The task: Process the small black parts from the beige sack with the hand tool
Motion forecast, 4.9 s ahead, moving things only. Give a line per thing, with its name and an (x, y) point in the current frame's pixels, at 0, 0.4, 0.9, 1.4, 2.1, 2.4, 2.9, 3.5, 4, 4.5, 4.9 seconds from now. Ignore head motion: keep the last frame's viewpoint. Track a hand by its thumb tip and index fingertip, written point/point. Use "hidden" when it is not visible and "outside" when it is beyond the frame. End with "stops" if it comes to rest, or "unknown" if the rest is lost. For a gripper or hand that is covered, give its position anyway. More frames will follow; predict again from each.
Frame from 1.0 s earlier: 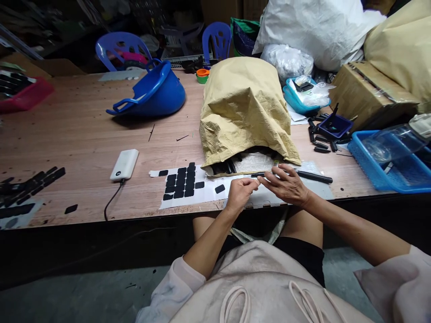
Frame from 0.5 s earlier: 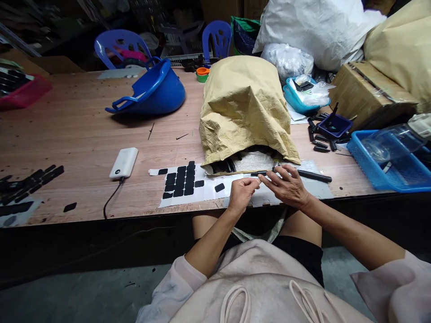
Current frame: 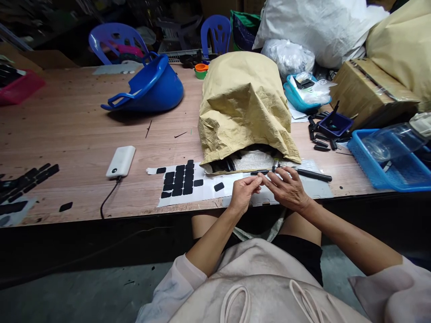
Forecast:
left hand: (265, 177)/(265, 180) (264, 178)/(264, 181) (266, 179)/(267, 179) (266, 180)/(265, 187) (264, 182)/(262, 193) (263, 182)/(261, 190) (265, 182)/(265, 189) (262, 182)/(262, 188) (268, 181)/(265, 174) (273, 185)/(274, 179) (271, 186)/(272, 181)
right hand: (270, 181)/(255, 175) (270, 186)/(256, 176) (271, 185)/(257, 176) (272, 186)/(259, 179) (274, 185)/(263, 183) (274, 184)/(263, 181) (274, 185)/(261, 181) (276, 180)/(262, 176) (277, 185)/(263, 182) (279, 190)/(267, 185) (277, 194)/(266, 186)

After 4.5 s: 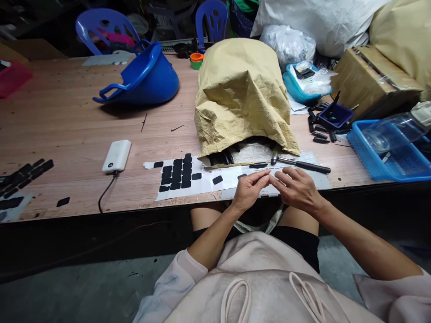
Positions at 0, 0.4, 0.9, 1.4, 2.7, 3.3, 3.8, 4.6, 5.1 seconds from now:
left hand: (272, 176)/(273, 171) (269, 178)/(271, 173) (269, 179)/(271, 173) (274, 180)/(273, 184) (273, 184)/(271, 189) (273, 186)/(271, 190) stops
right hand: (278, 182)/(266, 177) (276, 186)/(265, 178) (277, 187)/(264, 177) (278, 189)/(268, 184) (274, 196)/(267, 193) (274, 198)/(268, 195) (274, 200)/(268, 198) stops

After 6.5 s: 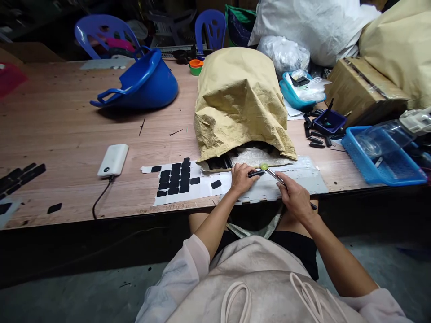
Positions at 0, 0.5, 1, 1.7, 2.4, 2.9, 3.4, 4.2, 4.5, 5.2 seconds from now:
small hammer with black handle: (284, 184) (280, 188) (279, 187) (293, 175) (298, 173) (297, 173) (298, 172) (286, 184) (283, 189) (300, 172)
black pen-shaped part: (255, 174) (255, 174) (253, 173) (254, 174) (269, 219) hidden hidden hidden hidden hidden
black pen-shaped part: hidden hidden hidden hidden hidden (229, 161) (254, 172) (258, 176) stops
left hand: (258, 176)/(257, 173) (256, 176)/(258, 172) (255, 175)/(257, 172) (256, 176)/(256, 172) (268, 223)/(270, 218) (233, 161)/(230, 163) (250, 175)/(250, 171) (259, 178)/(260, 174) stops
right hand: (281, 183)/(277, 174) (276, 187)/(270, 175) (275, 187)/(269, 174) (290, 176)/(285, 166) (290, 170)/(284, 163) (289, 170)/(284, 163) (289, 170)/(285, 163) (283, 180)/(277, 173) (280, 186)/(272, 177) (292, 171)/(287, 164)

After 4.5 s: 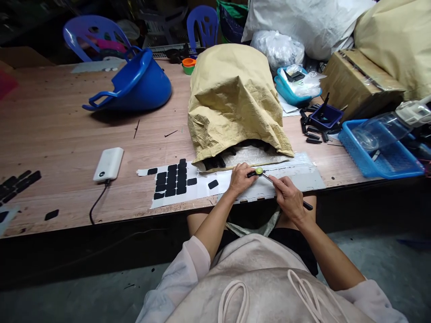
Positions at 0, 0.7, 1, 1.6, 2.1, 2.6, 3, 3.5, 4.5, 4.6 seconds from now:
small hammer with black handle: (281, 187) (298, 169) (297, 169) (297, 169) (296, 170) (295, 171) (281, 181) (286, 183) (296, 168) (296, 167)
black pen-shaped part: hidden hidden hidden hidden (248, 169) (257, 172) (254, 171) (256, 171) hidden hidden
left hand: (257, 176)/(258, 172) (256, 177)/(257, 173) (260, 180)/(259, 176) (234, 169)/(233, 169) (245, 172)/(244, 171) (255, 175)/(256, 171) (255, 175)/(255, 171) (255, 175)/(256, 171) (261, 218)/(263, 216) (261, 219)/(264, 216)
right hand: (278, 183)/(270, 175) (290, 167)/(285, 161) (287, 166)/(283, 160) (287, 165)/(282, 159) (286, 166)/(282, 160) (286, 166)/(282, 161) (274, 176)/(267, 169) (280, 178)/(273, 171) (285, 163)/(281, 158) (285, 163)/(281, 158)

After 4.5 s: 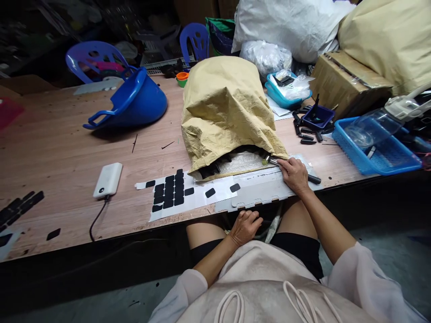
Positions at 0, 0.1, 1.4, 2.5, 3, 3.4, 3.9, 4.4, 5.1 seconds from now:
small hammer with black handle: (292, 170) (292, 169) (292, 170) (284, 188) (292, 171) stops
black pen-shaped part: hidden hidden (255, 177) (254, 178) (256, 178) (272, 213) hidden hidden hidden
left hand: (261, 224)/(263, 221) (261, 224)/(264, 221) (252, 181)/(252, 178) (253, 181)/(254, 178) (254, 181)/(254, 177) (267, 216)/(267, 211) (259, 216)/(259, 212) (222, 165)/(218, 169) (253, 180)/(251, 177)
right hand: (281, 166)/(277, 161) (281, 166)/(277, 161) (280, 165)/(277, 161) (277, 180)/(271, 175) (281, 166)/(277, 163) stops

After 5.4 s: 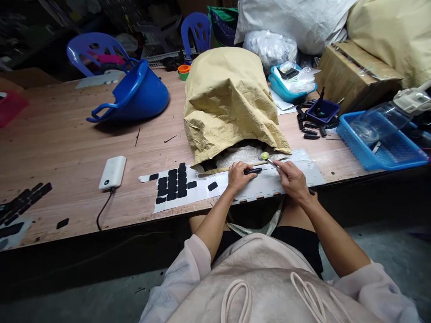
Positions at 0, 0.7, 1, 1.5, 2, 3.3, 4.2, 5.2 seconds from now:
small hammer with black handle: (286, 171) (287, 180) (295, 165) (295, 164) (297, 165) (296, 165) (279, 176) (296, 163)
black pen-shaped part: (253, 170) (253, 171) (253, 172) (271, 214) hidden hidden hidden hidden
black pen-shaped part: hidden hidden hidden hidden hidden (242, 170) (254, 170) (255, 170)
left hand: (255, 174)/(253, 171) (255, 174)/(253, 172) (255, 175)/(253, 173) (270, 219)/(270, 211) (259, 216)/(259, 209) (242, 174)/(241, 167) (255, 172)/(255, 169) (255, 174)/(255, 170)
right hand: (279, 168)/(272, 161) (279, 174)/(271, 167) (286, 161)/(280, 156) (284, 161)/(280, 157) (284, 161)/(281, 157) (284, 161)/(280, 158) (270, 173)/(262, 165) (284, 159)/(278, 155)

